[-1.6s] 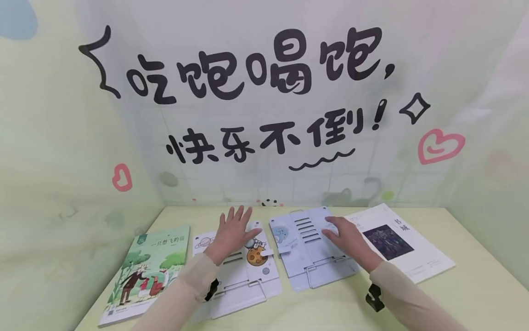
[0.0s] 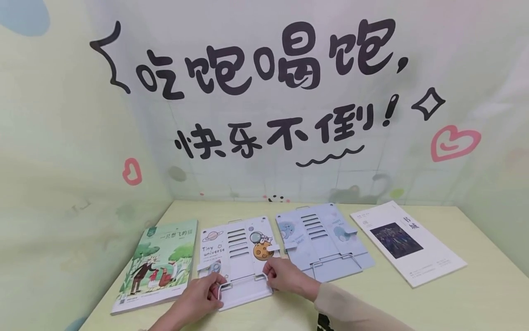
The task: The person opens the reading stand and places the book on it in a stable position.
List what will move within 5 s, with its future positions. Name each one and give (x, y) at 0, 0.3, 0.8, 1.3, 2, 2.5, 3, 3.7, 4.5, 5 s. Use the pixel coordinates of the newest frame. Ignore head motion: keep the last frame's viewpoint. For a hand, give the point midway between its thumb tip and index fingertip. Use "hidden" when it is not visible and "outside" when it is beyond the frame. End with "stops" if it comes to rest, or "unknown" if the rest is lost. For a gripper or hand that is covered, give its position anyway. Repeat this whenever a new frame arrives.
left hand: (218, 296) (217, 296) (216, 299) (215, 305) (195, 258) (193, 251) (194, 254) (193, 250) (189, 245) (188, 246)
right hand: (261, 279) (260, 281) (260, 281) (262, 285) (275, 239) (269, 234) (266, 237) (266, 233) stops

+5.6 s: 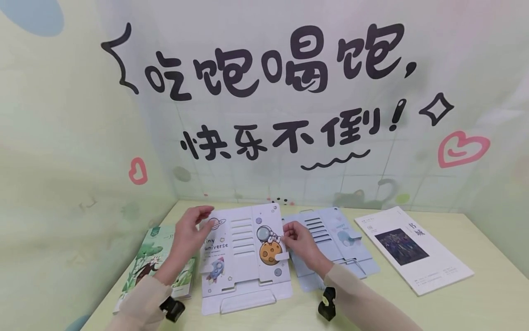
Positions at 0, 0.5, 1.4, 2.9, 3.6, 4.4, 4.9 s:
white astronaut-print reading stand: (244, 256) (244, 255) (243, 254) (232, 272) (232, 276) (238, 276) (234, 270)
left hand: (206, 215) (242, 203) (246, 206) (245, 236) (247, 241) (253, 239) (239, 232)
right hand: (275, 234) (275, 234) (279, 229) (272, 239) (275, 242) (288, 246) (290, 256)

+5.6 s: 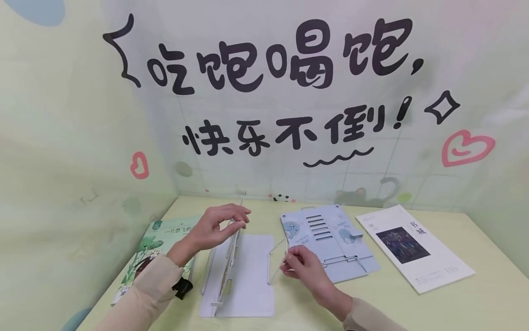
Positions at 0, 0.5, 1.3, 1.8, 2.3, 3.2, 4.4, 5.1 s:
white astronaut-print reading stand: (232, 263) (232, 263) (236, 263) (237, 262) (239, 263) (240, 256) (237, 240) (236, 231)
left hand: (237, 226) (238, 226) (247, 229) (249, 230) (252, 231) (240, 198) (208, 204) (190, 219)
right hand: (278, 256) (262, 275) (258, 282) (258, 282) (258, 282) (231, 295) (262, 247) (266, 216)

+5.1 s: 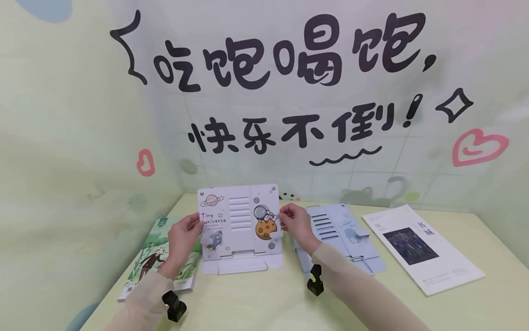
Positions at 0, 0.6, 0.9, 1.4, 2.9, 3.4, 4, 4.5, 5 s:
green illustrated book: (159, 255) (159, 255) (159, 255) (159, 255) (168, 255) (163, 258) (160, 245) (190, 213) (230, 190)
left hand: (195, 217) (195, 220) (196, 219) (176, 224) unknown
right hand: (272, 214) (271, 210) (272, 209) (244, 224) (188, 270) (188, 271) (189, 259) (222, 225) (258, 202)

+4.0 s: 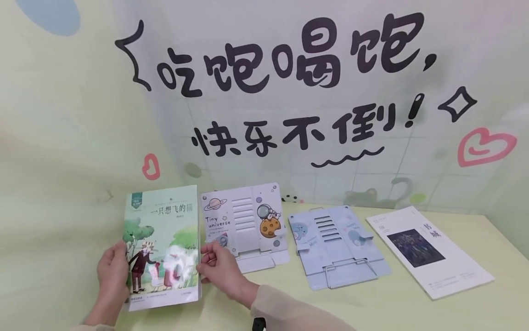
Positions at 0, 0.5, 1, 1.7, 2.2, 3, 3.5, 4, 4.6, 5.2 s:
green illustrated book: (163, 246) (191, 214) (231, 192) (240, 207) (241, 220) stops
left hand: (115, 240) (150, 216) (191, 202) (204, 216) (205, 224) (207, 218) (257, 227) (301, 256) (317, 272) (320, 275)
right hand: (191, 260) (224, 227) (260, 204) (267, 216) (266, 217) (287, 214) (336, 218) (359, 240) (361, 259) (360, 260)

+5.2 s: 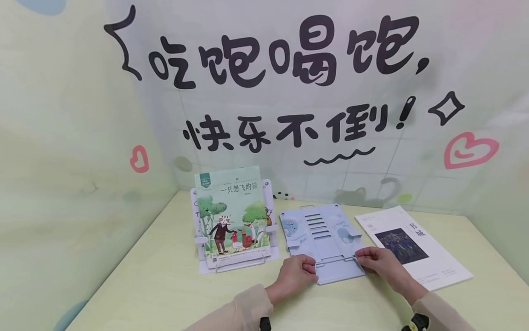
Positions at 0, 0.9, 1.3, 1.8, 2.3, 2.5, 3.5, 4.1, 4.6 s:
left hand: (309, 272) (309, 271) (310, 271) (311, 273) (313, 274) (313, 274) (279, 234) stops
right hand: (349, 258) (350, 259) (351, 262) (351, 265) (354, 268) (354, 268) (354, 222) (347, 224) (347, 225)

